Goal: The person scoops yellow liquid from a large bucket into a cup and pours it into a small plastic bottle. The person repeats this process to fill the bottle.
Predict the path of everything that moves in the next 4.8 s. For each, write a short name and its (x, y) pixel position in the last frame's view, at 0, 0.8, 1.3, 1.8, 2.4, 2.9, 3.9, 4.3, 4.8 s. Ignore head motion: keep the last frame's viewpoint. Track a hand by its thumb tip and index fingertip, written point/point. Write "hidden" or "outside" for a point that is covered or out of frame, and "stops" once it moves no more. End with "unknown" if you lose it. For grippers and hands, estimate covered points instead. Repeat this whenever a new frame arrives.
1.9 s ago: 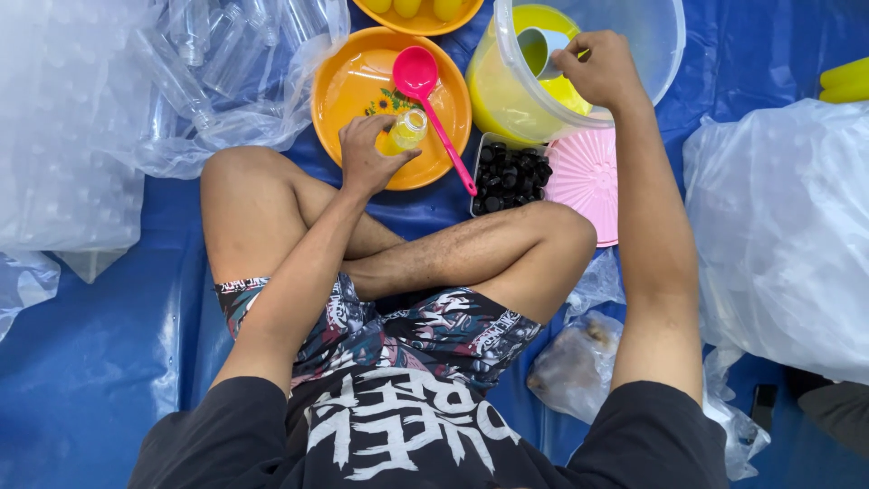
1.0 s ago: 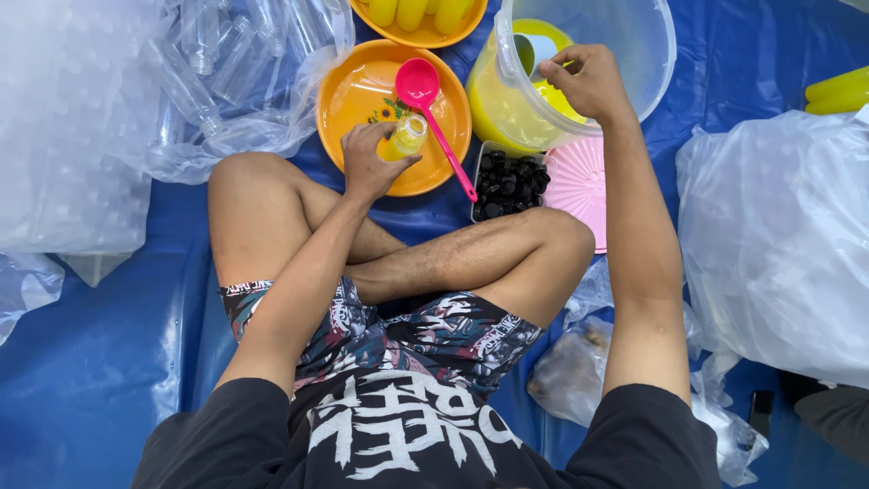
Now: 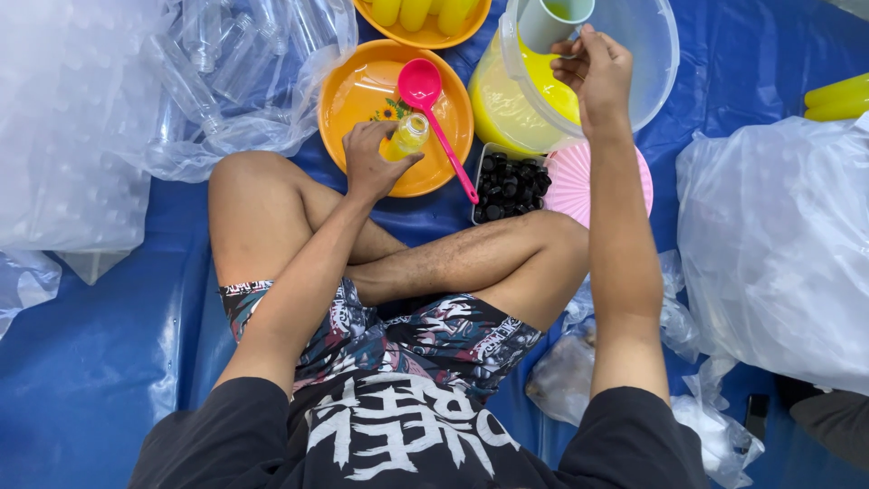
light blue plastic cup: (555, 19) (441, 97) (440, 98) (437, 96) (435, 96) (431, 96) (468, 87) (589, 24) (570, 91)
right hand: (586, 27)/(576, 52) (426, 131)/(422, 140) (425, 133)/(422, 131) (425, 134)/(424, 128) (429, 135)/(429, 130) (429, 133)/(430, 129) (472, 110)/(462, 124) (608, 44)/(595, 57) (574, 97)/(582, 102)

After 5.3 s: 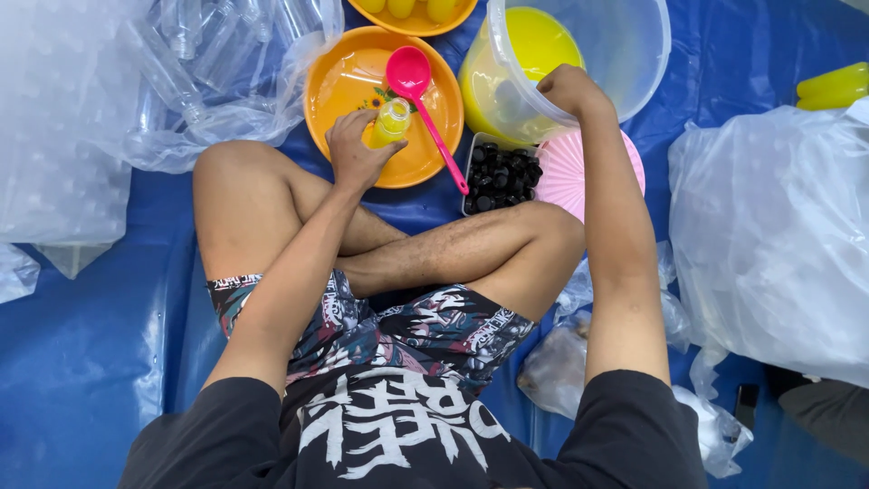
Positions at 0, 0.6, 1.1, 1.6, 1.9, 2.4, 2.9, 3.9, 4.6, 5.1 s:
light blue plastic cup: (551, 59) (535, 30) (530, 30) (558, 9) (544, 44) (429, 71) (419, 72) (415, 68) (412, 69) (395, 67)
right hand: (541, 98)/(534, 102) (548, 43)/(551, 57) (543, 44)/(546, 59) (583, 35)/(568, 56) (585, 68)/(567, 92) (441, 100)/(440, 116) (427, 105)/(422, 107) (422, 106)/(420, 109) (421, 107)/(419, 107) (406, 106)/(406, 105)

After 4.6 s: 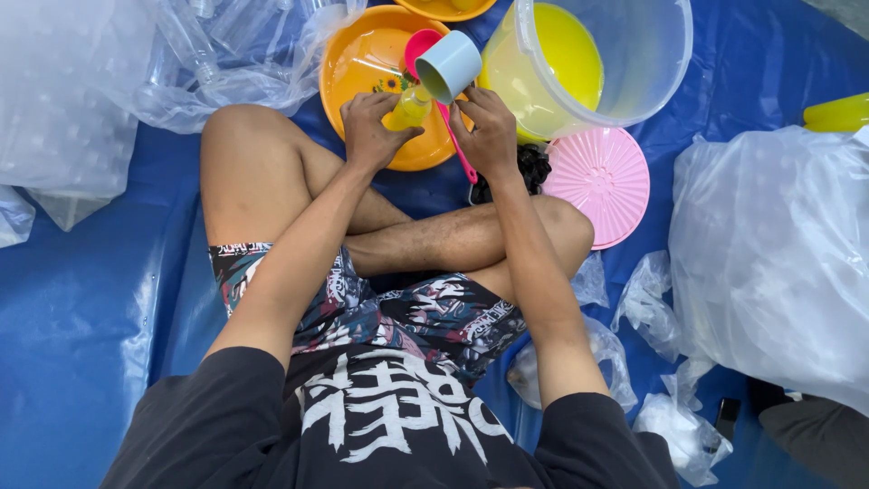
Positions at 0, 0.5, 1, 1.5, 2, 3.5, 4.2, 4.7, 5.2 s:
light blue plastic cup: (448, 65) (431, 62) (467, 45) (451, 53) outside hidden outside stops
small clear plastic bottle: (409, 109) (403, 109) (401, 85) (396, 68) (385, 55) (374, 53) (370, 55) (376, 56) (379, 55)
left hand: (423, 130)/(403, 97) (418, 130)/(399, 98) (416, 107)/(390, 71) (413, 91)/(386, 54) (401, 78)/(374, 42) (394, 76)/(366, 43) (388, 79)/(362, 42) (393, 79)/(369, 42) (395, 78)/(372, 43)
right hand: (453, 105)/(450, 104) (438, 102)/(438, 100) (469, 69)/(461, 89) (467, 40)/(469, 63) outside (552, 18)/(565, 19) outside outside outside

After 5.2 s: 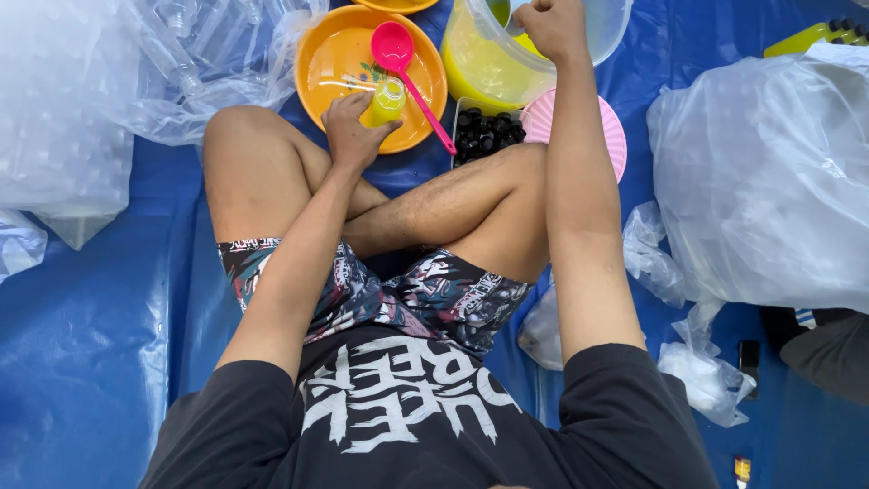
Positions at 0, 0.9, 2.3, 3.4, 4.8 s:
light blue plastic cup: (505, 11) hidden (424, 109) (423, 109) (415, 110)
small clear plastic bottle: (384, 103) (388, 113) (382, 148) stops
left hand: (403, 121)/(377, 93) (405, 130)/(379, 101) (403, 162)/(376, 134) stops
right hand: (517, 17)/(520, 25) (552, 6)/(545, 19) (420, 145)/(413, 152) (418, 144)/(418, 151) (419, 145)/(419, 145)

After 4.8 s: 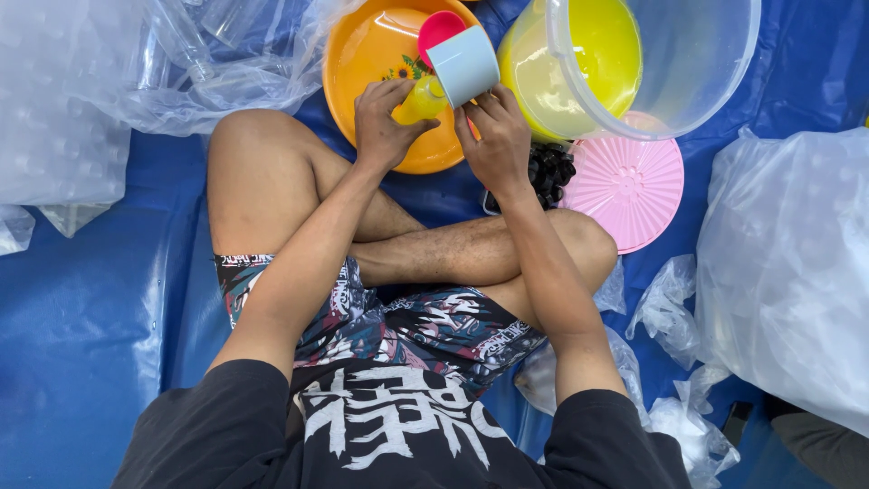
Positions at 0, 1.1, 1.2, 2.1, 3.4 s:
light blue plastic cup: (463, 65) (447, 104) stops
small clear plastic bottle: (422, 101) (410, 87) stops
left hand: (440, 121)/(415, 83) (433, 105)/(404, 71) stops
right hand: (459, 106)/(459, 105) (455, 108)/(458, 125) (455, 110)/(456, 126) (491, 108)/(496, 112) (505, 144)/(508, 138)

